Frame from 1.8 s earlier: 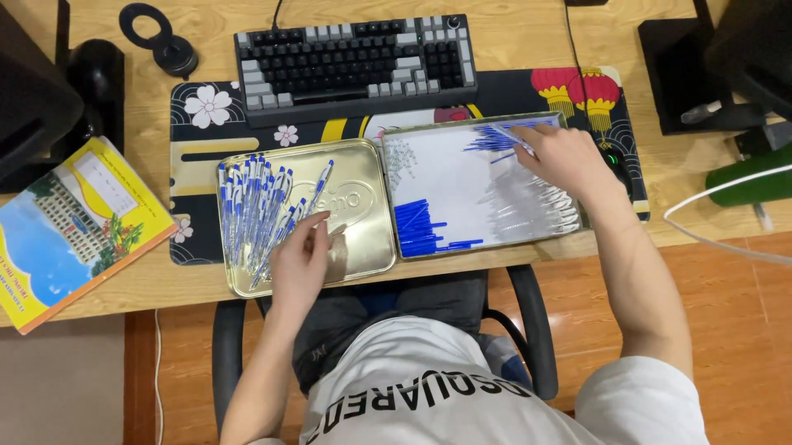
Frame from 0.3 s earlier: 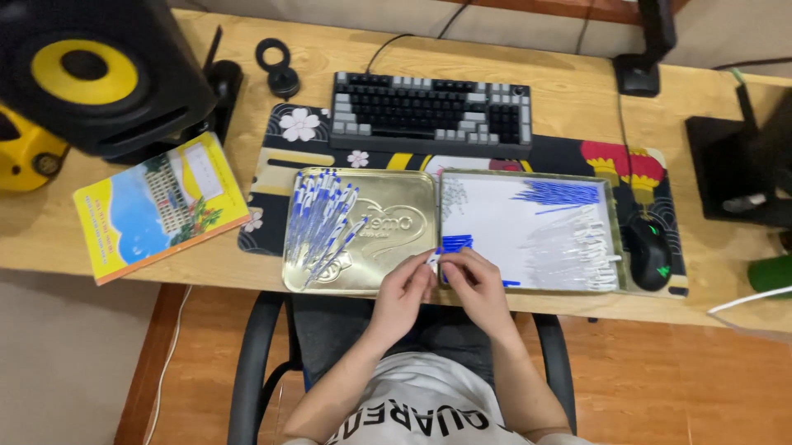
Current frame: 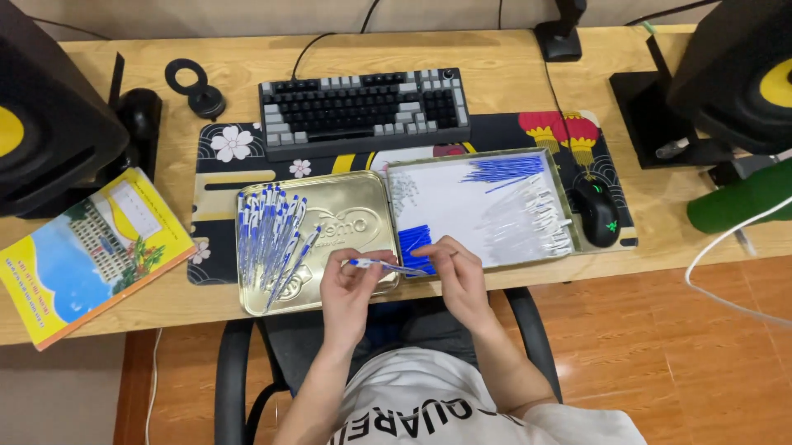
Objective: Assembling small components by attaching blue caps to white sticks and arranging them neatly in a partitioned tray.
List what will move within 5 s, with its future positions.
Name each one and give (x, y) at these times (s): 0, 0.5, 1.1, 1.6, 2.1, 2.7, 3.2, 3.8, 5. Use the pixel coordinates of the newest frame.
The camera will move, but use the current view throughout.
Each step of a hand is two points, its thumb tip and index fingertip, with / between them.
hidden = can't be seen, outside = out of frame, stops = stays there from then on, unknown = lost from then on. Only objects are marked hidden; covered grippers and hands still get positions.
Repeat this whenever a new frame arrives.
clear pen with white and blue end: (385, 266) (347, 256) (362, 255) (402, 268) (337, 287) (403, 248) (423, 231) (475, 174) (434, 223)
blue pen grip sleeve: hidden hidden hidden (407, 264) (425, 263) hidden hidden hidden hidden
left hand: (378, 265)/(366, 254) (353, 252)/(349, 236) (368, 253)/(363, 239) (399, 273)/(412, 269) (325, 266)/(338, 265) (367, 276)/(369, 272) (411, 279)/(414, 268) (398, 275)/(399, 264) (404, 266)/(406, 255)
right hand: (440, 248)/(410, 249) (384, 267)/(369, 264) (388, 272)/(376, 271) (407, 264)/(403, 259) (424, 261)/(421, 256) (405, 270)/(393, 254) (417, 250)/(421, 243) (460, 204)/(467, 192) (415, 238)/(411, 226)

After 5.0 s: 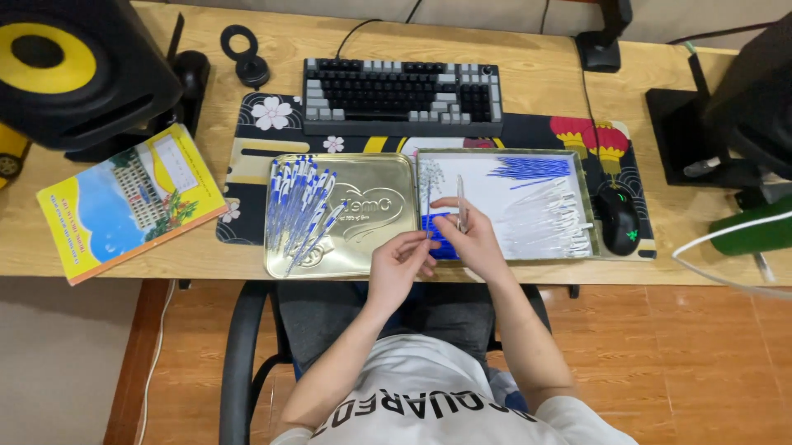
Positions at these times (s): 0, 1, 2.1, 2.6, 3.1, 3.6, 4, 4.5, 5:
clear pen with white and blue end: (317, 236) (317, 236) (336, 220) (400, 215) (398, 220) (415, 249) (424, 270) (428, 266) (491, 254)
left hand: (428, 243)/(429, 233) (344, 218)/(344, 208) (342, 223)/(343, 202) (384, 218)/(374, 199) (397, 225)/(386, 209) (411, 251)/(399, 233) (420, 267)/(411, 251) (420, 259)/(416, 243) (443, 270)/(454, 265)
right hand: (441, 217)/(438, 205) (556, 222)/(557, 195) (574, 217)/(571, 202) (475, 217)/(458, 216) (427, 227)/(411, 224) (437, 263)/(422, 255) (448, 280)/(434, 276) (461, 274)/(443, 274) (490, 241)/(483, 242)

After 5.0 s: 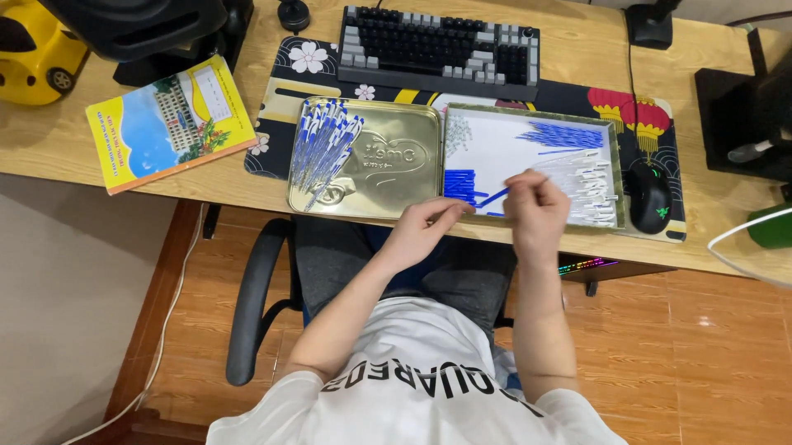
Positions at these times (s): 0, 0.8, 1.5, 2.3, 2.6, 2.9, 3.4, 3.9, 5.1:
clear pen with white and blue end: (510, 190) (459, 172) (545, 94) (511, 145) (479, 108) (468, 98) hidden hidden hidden
thin blue ink refill: hidden hidden (471, 175) (465, 177) (420, 168) (408, 158) hidden hidden hidden
left hand: (459, 206)/(471, 204) (412, 189)/(417, 179) (453, 206)/(455, 195) (450, 204)/(453, 194) (426, 196)/(428, 189) (425, 191)/(426, 184) (439, 190)/(447, 177) (372, 165)/(378, 153) (574, 221)/(634, 151)
right hand: (510, 181)/(503, 182) (455, 206)/(450, 190) (512, 127)/(513, 121) (483, 145)/(480, 146) (479, 129)/(487, 140) (465, 129)/(465, 133) (567, 133)/(563, 126) (595, 194)/(597, 184) (605, 165)/(582, 157)

